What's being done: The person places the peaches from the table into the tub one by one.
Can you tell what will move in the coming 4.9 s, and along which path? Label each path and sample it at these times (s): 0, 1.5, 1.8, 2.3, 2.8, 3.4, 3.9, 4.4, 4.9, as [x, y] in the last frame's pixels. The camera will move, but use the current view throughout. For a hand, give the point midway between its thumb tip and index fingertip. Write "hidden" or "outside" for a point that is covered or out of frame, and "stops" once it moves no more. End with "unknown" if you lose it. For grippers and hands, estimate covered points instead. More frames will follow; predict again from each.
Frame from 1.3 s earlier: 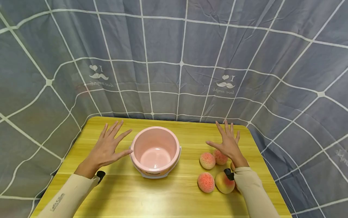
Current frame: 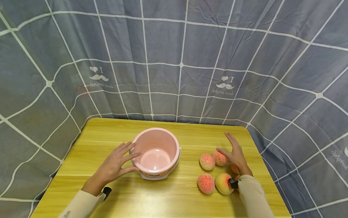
pink and yellow speckled peach: [220, 158] [220, 158] [220, 158] [220, 158] [220, 157] [220, 157] [220, 158] [222, 154] [219, 149]
right hand: [220, 141] [219, 152] [219, 153] [218, 156] [217, 155] [217, 156] [218, 156] [220, 151] [219, 147]

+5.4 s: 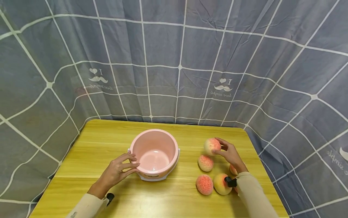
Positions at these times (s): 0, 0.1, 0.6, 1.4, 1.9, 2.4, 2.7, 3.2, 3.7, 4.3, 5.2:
pink and yellow speckled peach: [213, 147] [211, 146] [204, 144] [190, 139] [180, 139] [172, 139] [168, 140] [161, 142] [158, 143] [158, 144] [156, 155]
right hand: [212, 144] [211, 143] [204, 141] [191, 137] [180, 136] [172, 137] [168, 138] [161, 140] [159, 141] [158, 141] [164, 140]

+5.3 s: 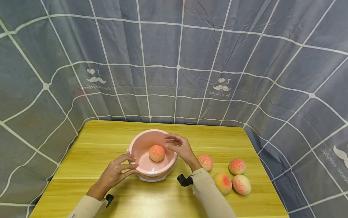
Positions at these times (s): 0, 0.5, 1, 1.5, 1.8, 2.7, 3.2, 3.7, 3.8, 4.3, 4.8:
right hand: [164, 141] [168, 141] [176, 141] [184, 142] [189, 144] [201, 151] [204, 152] [205, 154] [205, 155] [204, 156] [202, 160]

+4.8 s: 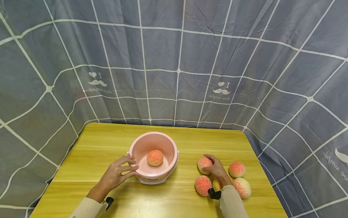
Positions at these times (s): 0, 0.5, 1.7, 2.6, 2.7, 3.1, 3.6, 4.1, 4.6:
pink and yellow speckled peach: [205, 165] [205, 165] [203, 163] [201, 160] [200, 160] [198, 159] [196, 156] [194, 153] [193, 150]
right hand: [202, 162] [201, 164] [200, 160] [198, 156] [198, 156] [195, 156] [193, 153] [192, 150] [191, 147]

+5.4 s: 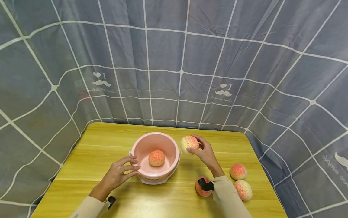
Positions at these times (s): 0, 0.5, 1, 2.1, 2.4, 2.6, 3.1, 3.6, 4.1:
pink and yellow speckled peach: [189, 145] [183, 145] [176, 146] [161, 148] [159, 148] [157, 149] [153, 152] [151, 154] [148, 168]
right hand: [187, 142] [181, 142] [174, 143] [159, 146] [156, 147] [153, 148] [148, 151] stops

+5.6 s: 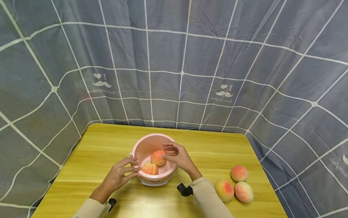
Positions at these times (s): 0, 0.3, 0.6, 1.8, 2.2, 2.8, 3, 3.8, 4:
right hand: [160, 150] [168, 151] [172, 151] [184, 160] [190, 165] [200, 167] [204, 168] [206, 174] [205, 175]

